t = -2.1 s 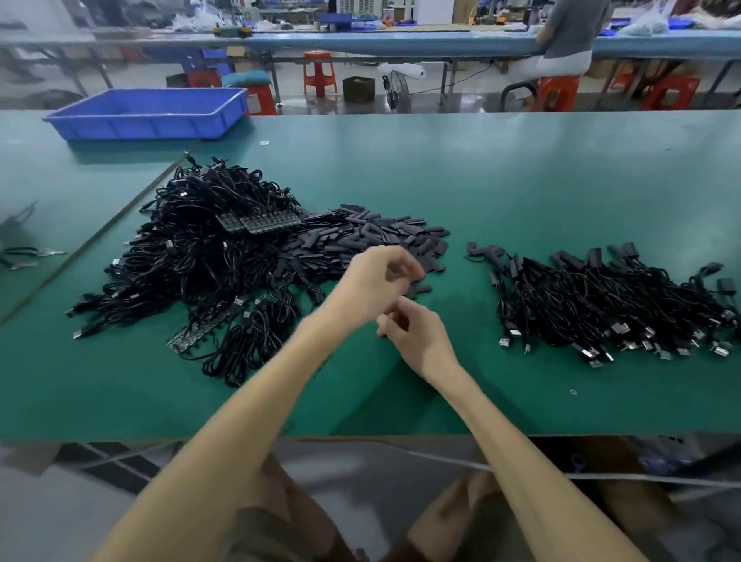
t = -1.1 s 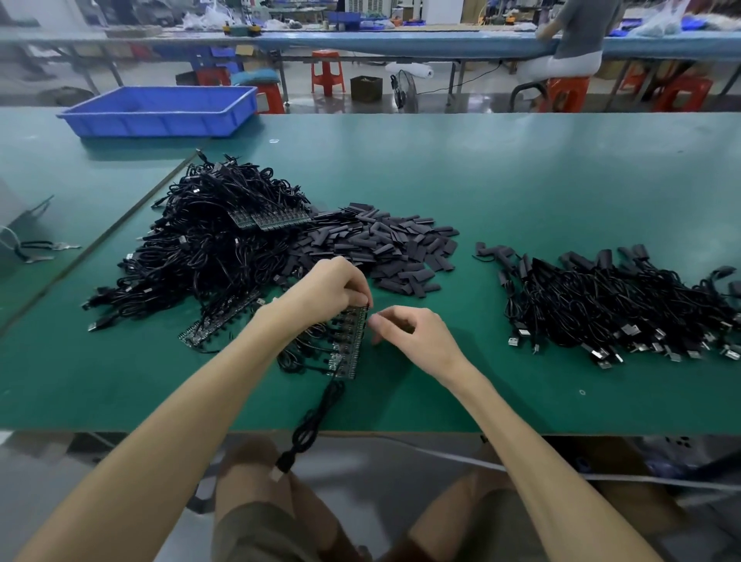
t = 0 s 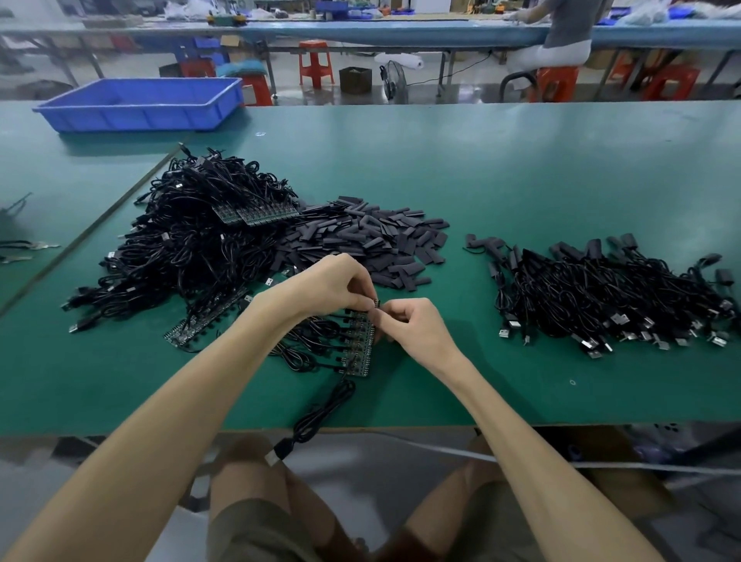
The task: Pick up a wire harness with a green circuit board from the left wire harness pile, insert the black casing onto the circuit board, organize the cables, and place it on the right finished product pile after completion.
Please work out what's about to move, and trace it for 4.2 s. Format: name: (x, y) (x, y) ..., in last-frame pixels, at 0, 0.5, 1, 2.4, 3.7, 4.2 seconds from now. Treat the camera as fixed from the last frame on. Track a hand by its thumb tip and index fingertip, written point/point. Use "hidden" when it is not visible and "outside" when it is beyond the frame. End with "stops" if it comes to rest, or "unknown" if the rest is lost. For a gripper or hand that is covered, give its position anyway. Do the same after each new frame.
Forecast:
green circuit board strip with black cables: (358, 344) (360, 351) (362, 351) (330, 363) stops
flat black casing: hidden hidden hidden (414, 294) (390, 299) (385, 306)
left hand: (373, 305)/(374, 302) (363, 303)/(367, 304) (363, 300)/(371, 301) (365, 298)/(370, 306) (355, 301)/(364, 301) (344, 312)/(368, 299)
right hand: (367, 309)/(373, 331) (372, 315)/(374, 333) (374, 310)/(380, 334) (419, 295)/(412, 290) (389, 308)/(386, 298) (383, 313)/(379, 302)

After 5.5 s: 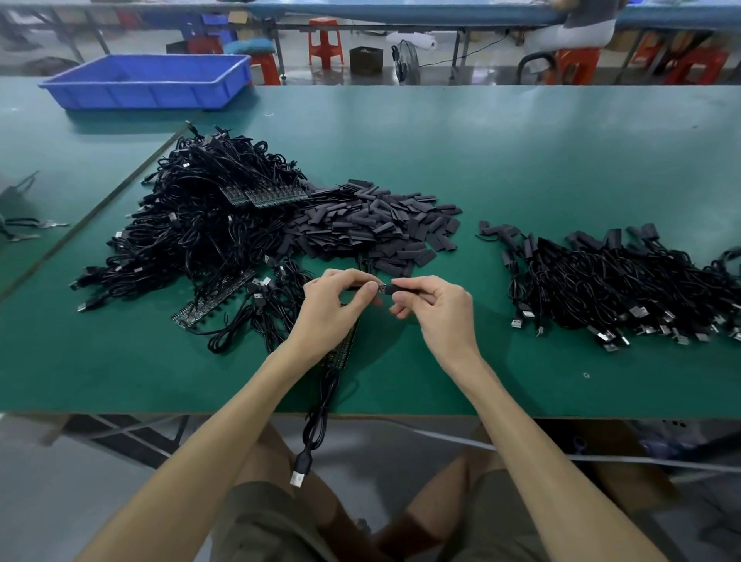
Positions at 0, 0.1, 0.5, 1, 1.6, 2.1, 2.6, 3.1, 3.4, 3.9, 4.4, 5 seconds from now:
left hand: (373, 283)/(381, 284) (371, 285)/(378, 284) (373, 289)/(378, 288) (375, 292)/(379, 290) (373, 295)/(379, 292) (376, 295)/(373, 295) (370, 287)/(370, 288) (373, 290)/(373, 290) stops
right hand: (401, 297)/(396, 283) (393, 298)/(390, 285) (396, 297)/(392, 285) (394, 296)/(389, 284) (390, 297)/(387, 285) (387, 300)/(385, 288) (386, 297)/(393, 284) (385, 300)/(393, 288) (385, 300)/(393, 290) (381, 301)/(389, 283) (381, 301)/(387, 291) (403, 283)/(390, 283)

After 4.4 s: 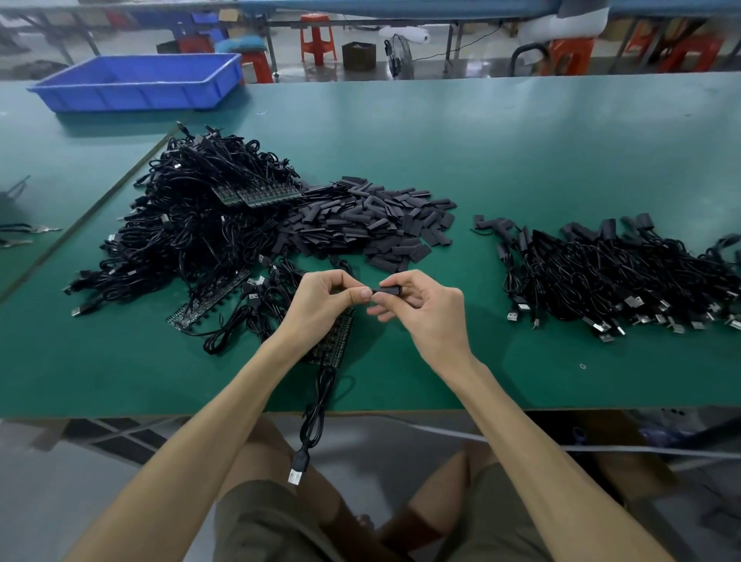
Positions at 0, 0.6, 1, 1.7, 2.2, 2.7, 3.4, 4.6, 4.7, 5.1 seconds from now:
black USB cable with small circuit board: (369, 291) (364, 288) (372, 263) (483, 272) (516, 282) (523, 284) stops
flat black casing: (388, 291) (384, 287) (390, 266) (492, 224) (492, 234) stops
black USB cable with small circuit board: hidden hidden hidden (312, 290) (312, 290) (312, 290) (356, 258) (369, 268) (369, 268) (370, 275)
flat black casing: hidden hidden hidden hidden hidden hidden (412, 270) (398, 271) (399, 269) (395, 274)
left hand: (373, 291)/(368, 296) (377, 291)/(369, 291) (369, 274)/(375, 274) (489, 237)/(481, 244) (489, 282)/(495, 284) (480, 262)/(494, 256) (359, 265)/(352, 261) (363, 272)/(369, 266) (364, 273)/(369, 266) (354, 273)/(365, 270)
right hand: (378, 297)/(383, 287) (399, 278)/(387, 279) (425, 264)/(414, 266) (394, 305)/(400, 312) unknown

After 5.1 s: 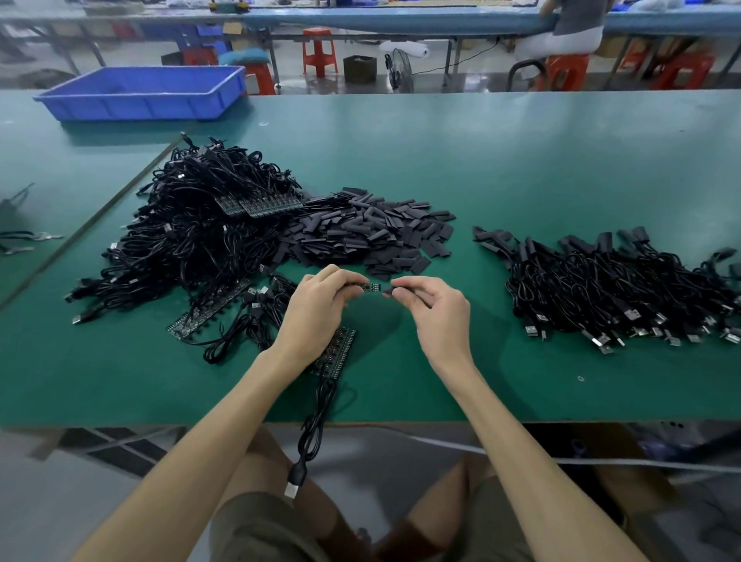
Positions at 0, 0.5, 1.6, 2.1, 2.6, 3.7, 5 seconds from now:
left hand: (354, 285)/(364, 282) (357, 291)/(367, 285) (349, 289)/(364, 287) (353, 292)/(370, 290) (351, 292)/(371, 292) (369, 297)/(372, 295) (371, 300)/(375, 295)
right hand: (397, 292)/(395, 283) (399, 293)/(399, 288) (390, 301)/(391, 287) (386, 304)/(387, 292) (383, 310)/(384, 295) (385, 302)/(382, 292) (388, 301)/(383, 296)

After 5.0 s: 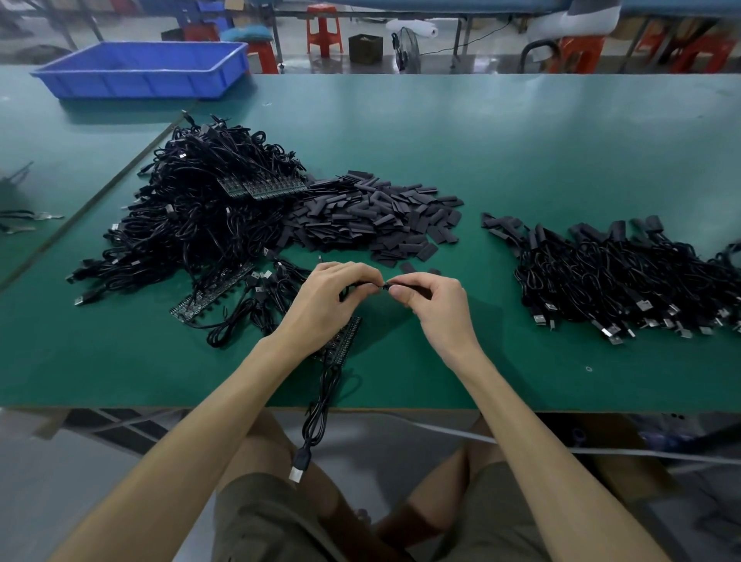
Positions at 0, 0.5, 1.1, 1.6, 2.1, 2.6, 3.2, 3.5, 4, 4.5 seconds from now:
flat black casing: (404, 286) (403, 290) (400, 294) (395, 285) (393, 285) (392, 283) (392, 288) (390, 290) (388, 296) (394, 285)
right hand: (392, 288)/(387, 283) (386, 291)/(386, 284) (380, 297)/(381, 288) (383, 293)/(388, 275) (386, 288)/(390, 277) (407, 275)/(392, 277) (400, 278)/(391, 283) (398, 282)/(391, 287) (394, 290)/(391, 292) (410, 275)/(394, 282)

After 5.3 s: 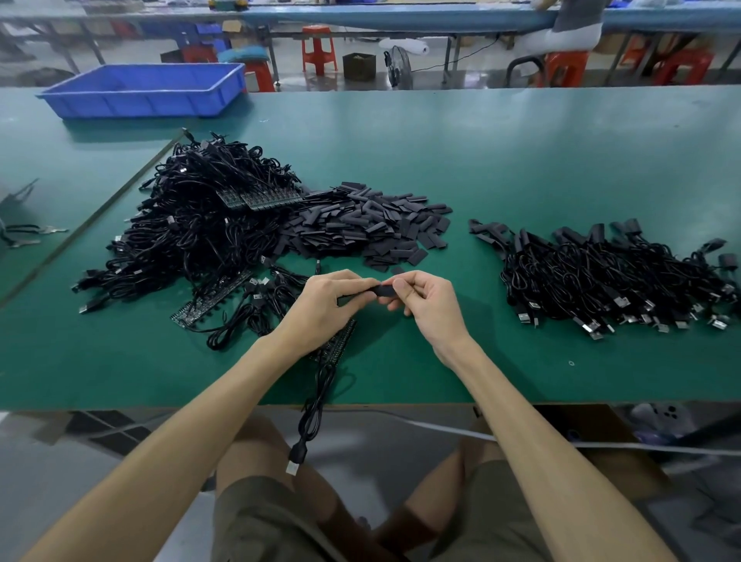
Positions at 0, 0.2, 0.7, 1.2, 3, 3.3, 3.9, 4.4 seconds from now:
black USB cable with small circuit board: (359, 293) (363, 292) (370, 290) (370, 291) (489, 278) (488, 286) (499, 285) (499, 285)
flat black casing: (384, 291) (386, 289) (388, 285) (387, 287) (468, 232) (465, 248) stops
left hand: (370, 295)/(378, 280) (383, 297)/(385, 282) (380, 293)/(386, 287) (378, 295)/(385, 286) (480, 253)/(471, 254) (476, 274)/(475, 277) (457, 252)/(468, 254) (340, 337)/(338, 315)

